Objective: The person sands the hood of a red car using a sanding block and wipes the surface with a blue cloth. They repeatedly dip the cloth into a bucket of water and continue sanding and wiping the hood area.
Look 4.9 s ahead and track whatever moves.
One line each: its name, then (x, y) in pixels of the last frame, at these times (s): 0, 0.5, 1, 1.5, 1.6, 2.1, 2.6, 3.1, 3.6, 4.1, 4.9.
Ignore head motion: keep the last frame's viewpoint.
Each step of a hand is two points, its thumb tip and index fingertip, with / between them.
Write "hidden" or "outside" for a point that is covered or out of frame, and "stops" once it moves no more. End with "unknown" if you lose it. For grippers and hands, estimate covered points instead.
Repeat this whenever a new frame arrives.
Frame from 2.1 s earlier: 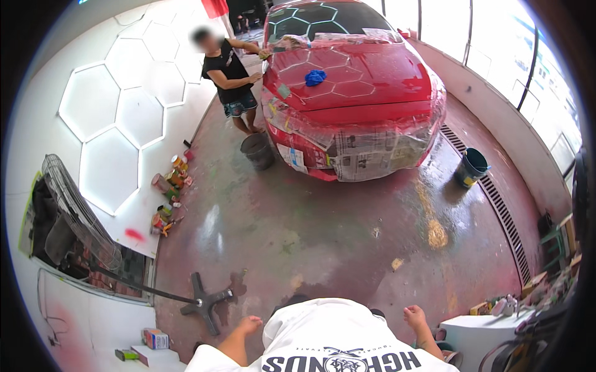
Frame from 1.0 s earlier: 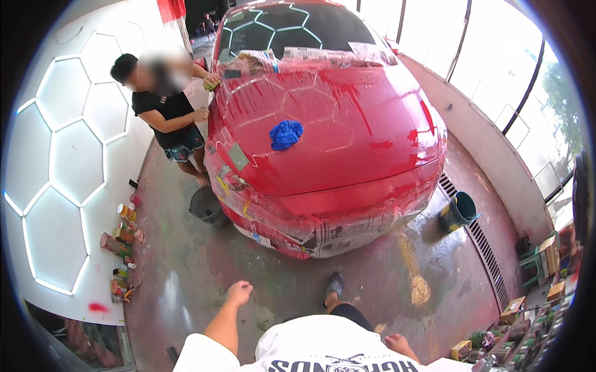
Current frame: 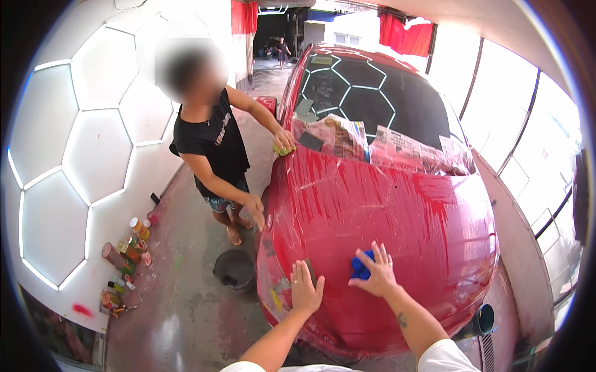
blue cloth: (362, 264) (364, 266) (368, 265) (377, 273) (378, 274) (368, 274) (317, 214) (349, 243) stops
gray-green sanding block: (306, 272) (307, 276) (305, 273) (299, 269) (299, 272) (295, 275) (308, 275) (282, 196) (276, 168) (280, 164) (279, 162)
left hand: (325, 279)/(303, 263) (329, 287)/(307, 269) (327, 284)/(305, 264) (321, 281)/(300, 261) (320, 282)/(299, 261) (321, 280)/(299, 262) (331, 283)/(307, 267) (299, 203)/(282, 195) (288, 168)/(275, 166) (294, 171)/(279, 165) (296, 171)/(280, 161)
right hand: (355, 278)/(363, 254) (353, 276)/(358, 267) (357, 281)/(355, 270) (363, 287)/(376, 274) (359, 281)/(377, 269) (352, 289)/(349, 278) (300, 223)/(307, 219) (336, 252)/(343, 249) (334, 255)/(340, 251) stops

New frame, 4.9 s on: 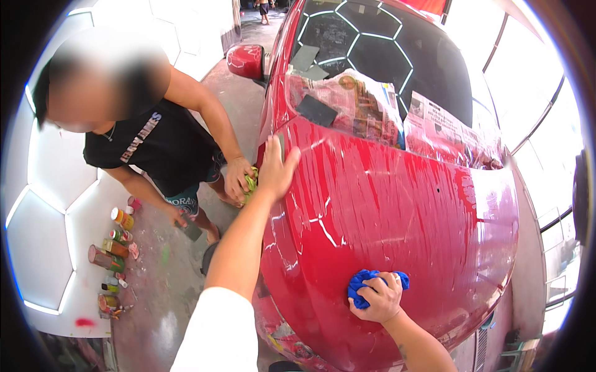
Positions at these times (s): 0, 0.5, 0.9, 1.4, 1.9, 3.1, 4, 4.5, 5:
gray-green sanding block: (277, 146) (276, 162) (271, 156) (282, 145) (287, 231) (295, 292) (291, 168) (302, 212) (306, 271)
left hand: (304, 162)/(279, 143) (299, 177)/(275, 162) (293, 163)/(274, 152) (298, 157)/(279, 144) (321, 247)/(289, 224) (318, 296)/(292, 270) (318, 193)/(293, 166) (323, 237)/(299, 206) (332, 279)/(300, 249)

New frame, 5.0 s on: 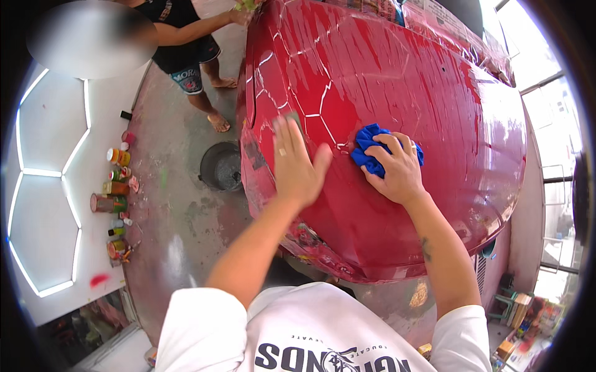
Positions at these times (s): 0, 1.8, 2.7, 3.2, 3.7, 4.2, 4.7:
blue cloth: (383, 150) (411, 182) (397, 202) (335, 244) (328, 135) (358, 186) (369, 195)
gray-green sanding block: (292, 126) (279, 149) (338, 226) (354, 278) (338, 240) (362, 348) (385, 330)
left hand: (324, 144)/(285, 114) (319, 172)/(277, 142) (361, 251)/(343, 219) (326, 218)/(364, 218) (318, 158)/(347, 130) (361, 218)/(363, 207) (367, 222)/(372, 216)
right hand: (365, 167)/(369, 154) (397, 197)/(401, 185) (392, 192)/(405, 186) (379, 213)/(387, 186) (334, 226)/(339, 218) (360, 351)/(370, 349) (388, 333)/(391, 332)

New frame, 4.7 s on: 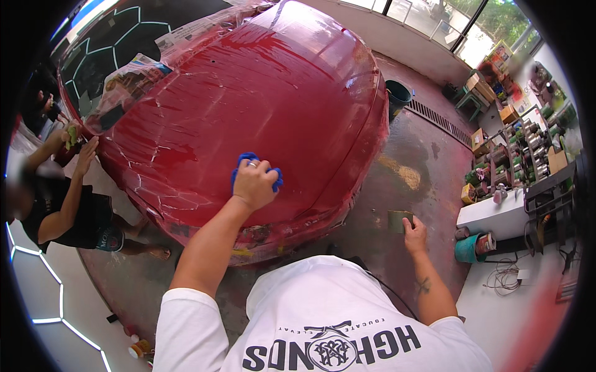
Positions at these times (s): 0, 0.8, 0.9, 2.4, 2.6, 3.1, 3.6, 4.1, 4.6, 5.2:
blue cloth: (255, 173) (180, 171) (178, 169) (181, 171) (180, 170) (216, 166) (232, 156) (228, 155) (220, 173) (197, 167)
gray-green sanding block: (399, 221) (291, 194) (310, 197) (294, 209) (244, 211) (312, 179) (323, 172) (289, 194) (359, 233) (400, 257)
left hand: (275, 186)/(272, 179) (198, 169)/(185, 163) (197, 168)/(185, 163) (201, 168)/(188, 169) (198, 170)/(187, 168) (233, 168)/(230, 162) (250, 158)/(247, 155) (255, 162)/(253, 147) (242, 187)/(236, 158) (221, 170)/(199, 151)
right hand: (403, 219)/(405, 216) (309, 209)/(287, 205) (322, 212)/(302, 209) (305, 226)/(286, 217) (264, 231)/(245, 219) (308, 193)/(312, 179) (306, 181)/(319, 167) (280, 205)/(290, 185) (393, 257)/(392, 256) (396, 263)/(401, 263)

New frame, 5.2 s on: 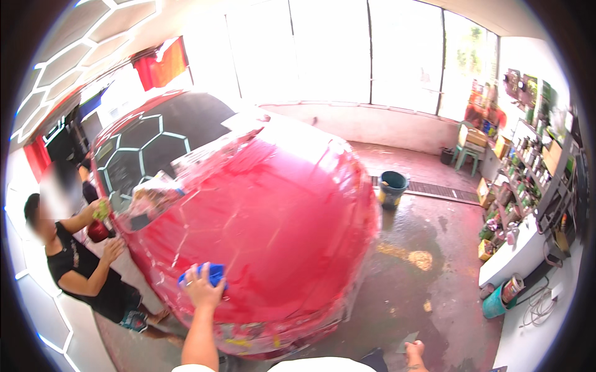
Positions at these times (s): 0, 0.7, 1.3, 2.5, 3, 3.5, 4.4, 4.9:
blue cloth: (206, 276) (236, 289) (283, 237) (384, 164) (388, 192) (389, 179) (391, 151) (350, 139)
gray-green sanding block: (411, 339) (428, 287) hidden (427, 166) hidden hidden hidden hidden
left hand: (224, 280)/(207, 264) (252, 283)/(228, 277) (290, 233)/(279, 244) (382, 160)/(380, 163) (391, 191)/(383, 191) (385, 210)/(380, 206) (390, 150)/(387, 150) (343, 132)/(339, 131)
right hand: (407, 346)/(413, 344) (427, 292)/(427, 293) (443, 231)/(444, 233) (426, 164)/(427, 164) (392, 191)/(391, 191) (385, 203)/(385, 207) (433, 143)/(434, 144) (438, 129)/(436, 130)

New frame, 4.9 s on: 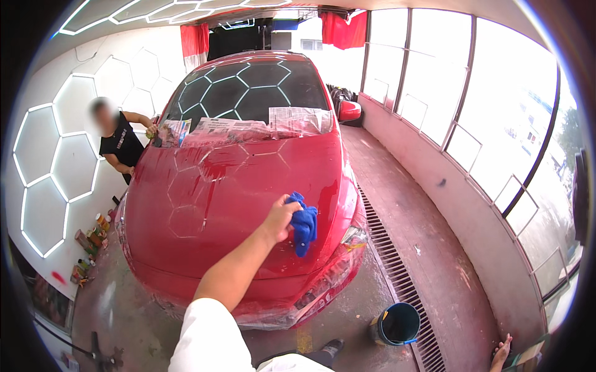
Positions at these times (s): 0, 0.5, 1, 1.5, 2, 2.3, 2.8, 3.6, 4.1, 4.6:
blue cloth: (302, 223) (228, 225) (169, 216) (158, 219) (148, 204) (154, 166) (185, 167) (180, 182) (153, 156) (156, 145)
gray-green sanding block: hidden hidden hidden hidden hidden hidden hidden hidden (143, 197) (145, 179)
left hand: (300, 207)/(296, 200) (241, 237)/(235, 210) (173, 225)/(168, 205) (163, 232)/(158, 209) (146, 212)/(150, 195) (154, 173)/(155, 157) (182, 176)/(190, 156) (176, 190)/(183, 175) (152, 161)/(152, 151) (158, 148)/(154, 141)
right hand: (510, 336)/(511, 332) (481, 370)/(489, 360) outside (195, 348)/(212, 350) (149, 305)/(160, 309) (144, 297)/(153, 302) (146, 323)/(153, 330) (149, 351)/(156, 358) (137, 196)/(148, 194) (138, 187)/(144, 178)

